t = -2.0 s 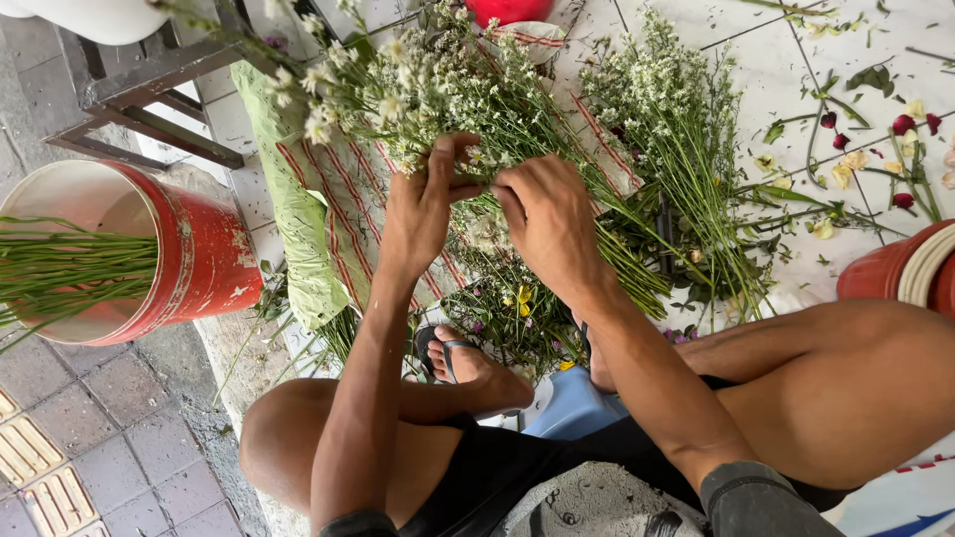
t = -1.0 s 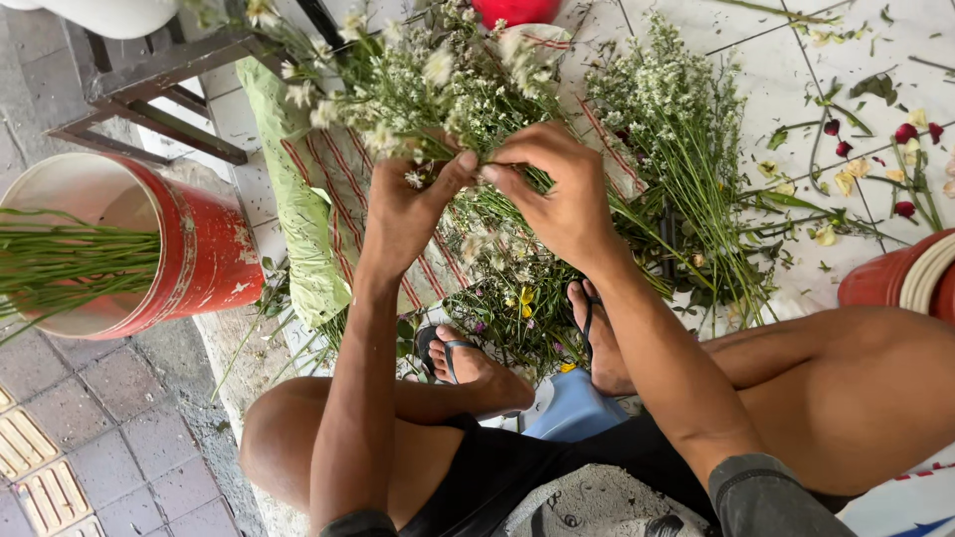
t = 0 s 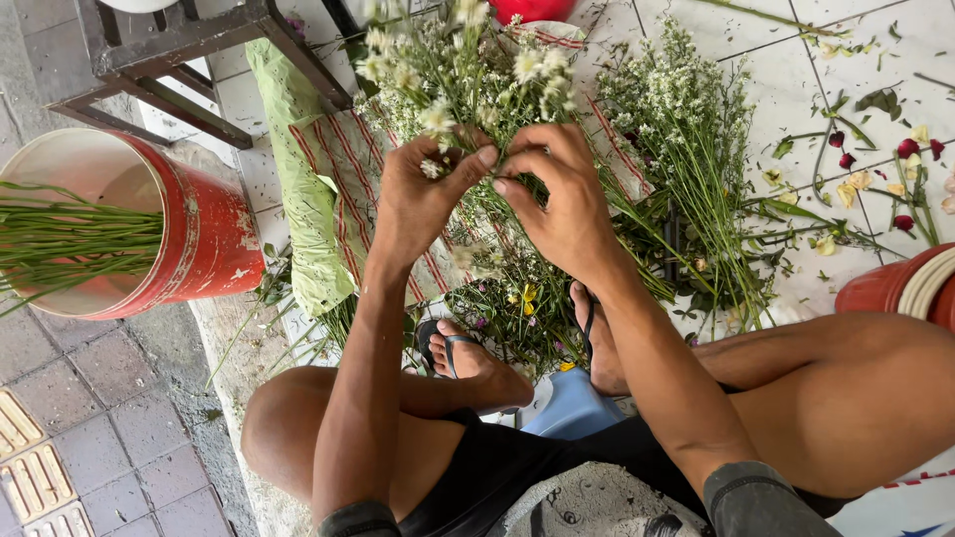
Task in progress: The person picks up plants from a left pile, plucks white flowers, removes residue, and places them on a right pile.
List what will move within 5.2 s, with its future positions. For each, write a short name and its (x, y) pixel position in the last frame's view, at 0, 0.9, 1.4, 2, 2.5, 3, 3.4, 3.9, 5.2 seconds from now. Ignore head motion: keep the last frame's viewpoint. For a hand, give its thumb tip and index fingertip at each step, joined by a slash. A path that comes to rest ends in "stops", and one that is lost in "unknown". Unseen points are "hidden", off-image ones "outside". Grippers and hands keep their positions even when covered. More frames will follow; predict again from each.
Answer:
white daisy-like flower sprig: (466, 90) (483, 77) (489, 68) (456, 92) (445, 82) (481, 102) (443, 100) (412, 88) (405, 97)
left hand: (500, 154)/(491, 154) (510, 177)/(497, 173) (497, 158)/(487, 137) (472, 141)/(475, 124) (443, 117)/(448, 108) (501, 183)/(485, 155) (497, 157)/(498, 160) (467, 138)/(480, 150) (483, 144)/(482, 146)
right hand: (502, 179)/(509, 182) (513, 134)/(529, 126) (490, 158)/(502, 151) (519, 169)/(522, 171) (505, 235)/(522, 197) (557, 227)/(540, 226) (559, 209)/(562, 188) (572, 208)/(569, 200) (545, 197)/(542, 188)

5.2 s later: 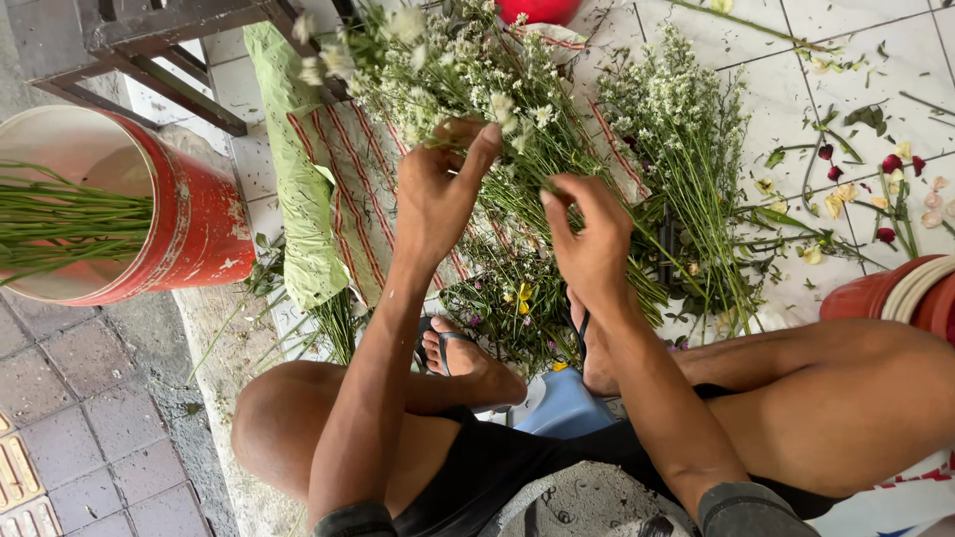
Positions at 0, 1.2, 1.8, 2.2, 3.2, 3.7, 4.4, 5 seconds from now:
white daisy-like flower sprig: (418, 87) (394, 96) (380, 117) (382, 111) (350, 110) (356, 108) (382, 129) (366, 158)
left hand: (494, 137)/(492, 140) (507, 152)/(506, 151) (542, 193)/(532, 175) (536, 161)/(524, 164) (496, 148)/(497, 155) (499, 152)/(503, 155) (530, 210)/(535, 191) (550, 208)/(546, 196)
right hand: (549, 195)/(547, 186) (521, 253)/(514, 242) (538, 203)/(533, 195) (535, 190)/(540, 191) (515, 236)/(497, 205) (532, 236)/(519, 221) (547, 204)/(544, 201) (559, 192)/(558, 185)

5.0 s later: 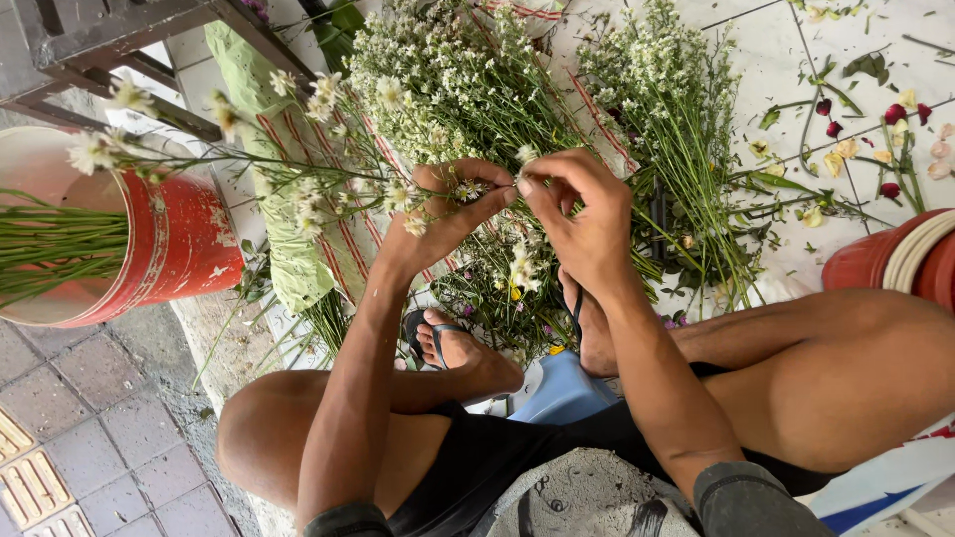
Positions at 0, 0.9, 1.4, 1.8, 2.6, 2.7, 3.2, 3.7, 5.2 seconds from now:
white daisy-like flower sprig: (321, 161) (380, 131) (430, 119) (487, 123) (556, 124) (555, 119) (574, 125) (582, 133) (596, 115)
left hand: (519, 198)/(516, 184) (510, 211)/(518, 184) (528, 224)/(527, 202) (528, 225)/(513, 214) (510, 224)/(483, 232) (511, 220)/(486, 226) (508, 217)/(484, 228) (511, 217)/(486, 225) (505, 204)/(505, 190)
right hand: (527, 180)/(526, 172) (535, 213)/(535, 207) (549, 206)/(542, 194) (547, 220)/(553, 218) (613, 189)/(602, 177) (608, 196)/(580, 186) (556, 210)/(556, 209) (563, 202)/(571, 198) (530, 183)/(531, 173)

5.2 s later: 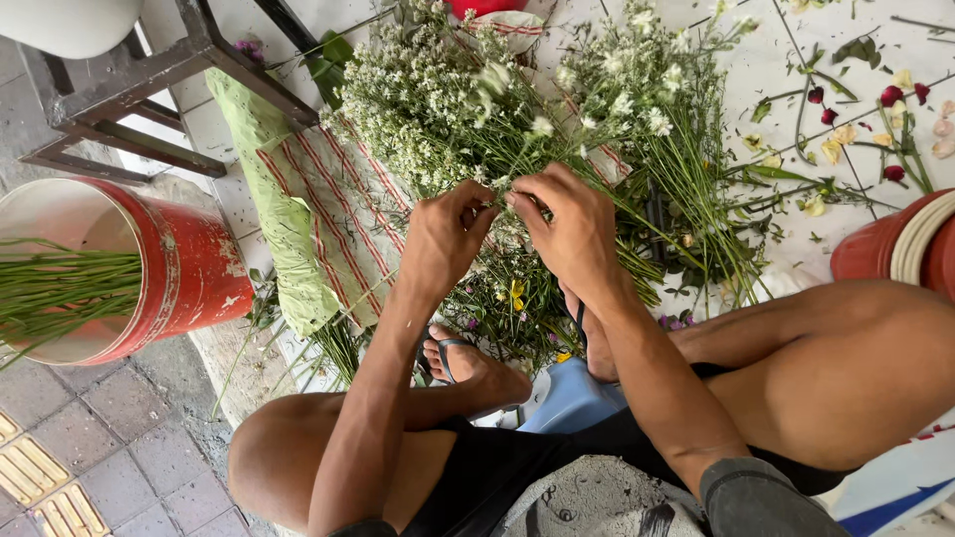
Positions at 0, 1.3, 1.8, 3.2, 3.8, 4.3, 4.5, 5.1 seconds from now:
white daisy-like flower sprig: (575, 127) (555, 137) (524, 167) (525, 170) (537, 176) (558, 188) (559, 191) (430, 121)
left hand: (494, 219)/(493, 206) (509, 207)/(505, 173) (459, 199)/(455, 194) (470, 200)/(464, 192) (471, 198)/(467, 192) (484, 204)/(486, 194) (485, 206)/(487, 196) (439, 162)/(437, 157)
right hand: (516, 197)/(516, 188) (485, 237)/(483, 237) (573, 202)/(572, 189) (551, 218)/(560, 196) (542, 227)/(546, 218) (557, 229)/(545, 223) (560, 230)/(550, 228) (519, 225)/(516, 215)

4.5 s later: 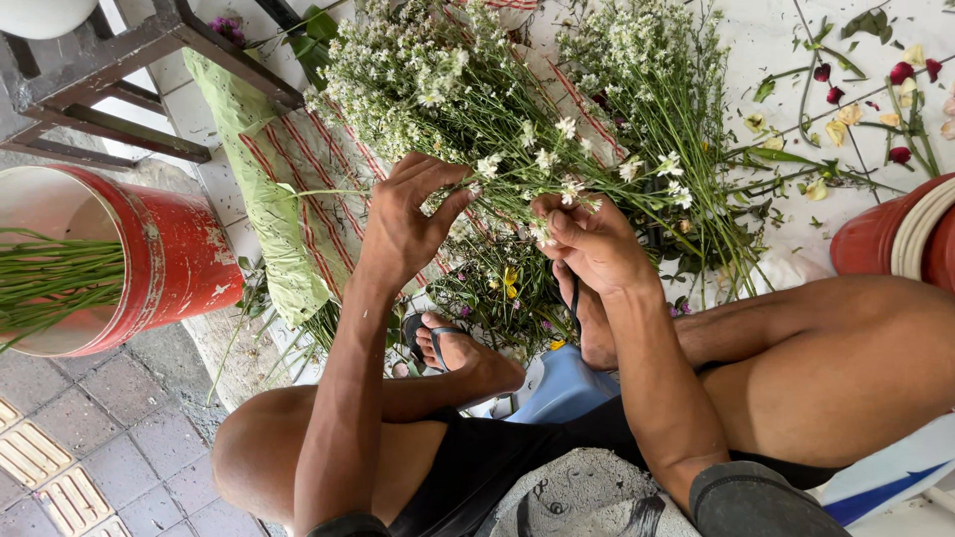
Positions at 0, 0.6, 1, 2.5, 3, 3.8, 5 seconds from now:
white daisy-like flower sprig: (549, 176) (411, 103) (418, 105) (413, 122) (413, 133) (424, 137) (397, 145)
left hand: (472, 193)/(474, 182) (422, 147)/(421, 141) (440, 159)/(435, 146) (439, 171)/(419, 128) (448, 172)/(405, 115) (476, 202)/(389, 127) (459, 201)/(446, 197)
right hand: (551, 218)/(541, 215) (508, 213)/(504, 202) (462, 198)/(460, 192) (475, 211)/(470, 207) (463, 222)/(470, 209) (472, 209)/(474, 201) (465, 221)/(461, 216)

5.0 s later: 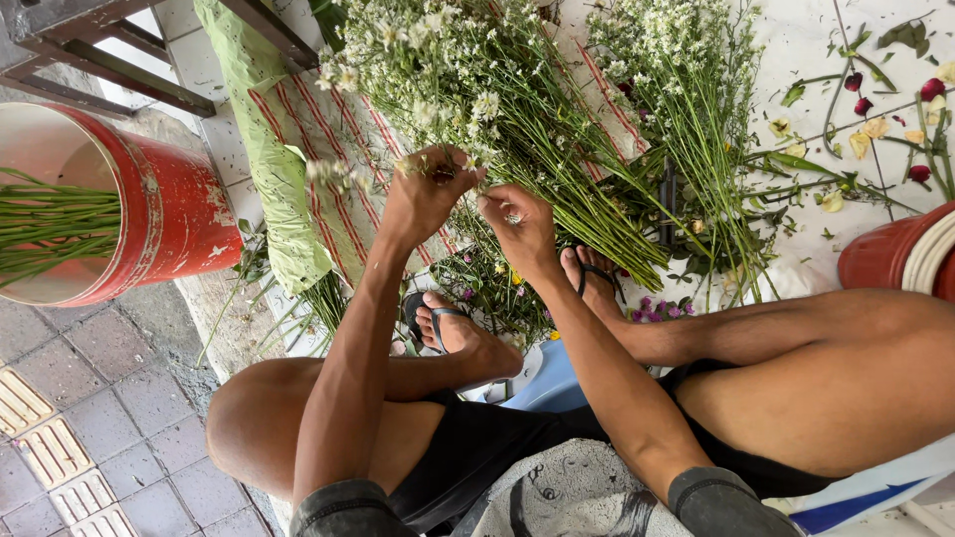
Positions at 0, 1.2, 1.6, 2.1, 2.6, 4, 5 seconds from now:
white daisy-like flower sprig: (421, 116) (420, 111) (417, 113) (423, 109) (460, 95) (482, 72) (507, 77)
left hand: (481, 181)/(468, 175) (480, 180)/(470, 197) (474, 192)/(474, 182) (478, 184)/(479, 171) (494, 187)/(476, 198) (490, 178)/(469, 162) (463, 162)/(473, 140)
right hand: (484, 202)/(479, 196) (476, 223)/(471, 210) (478, 215)/(477, 208) (478, 217)/(476, 208) (486, 173)/(486, 160) (505, 162)/(512, 145) (466, 188)/(472, 155)

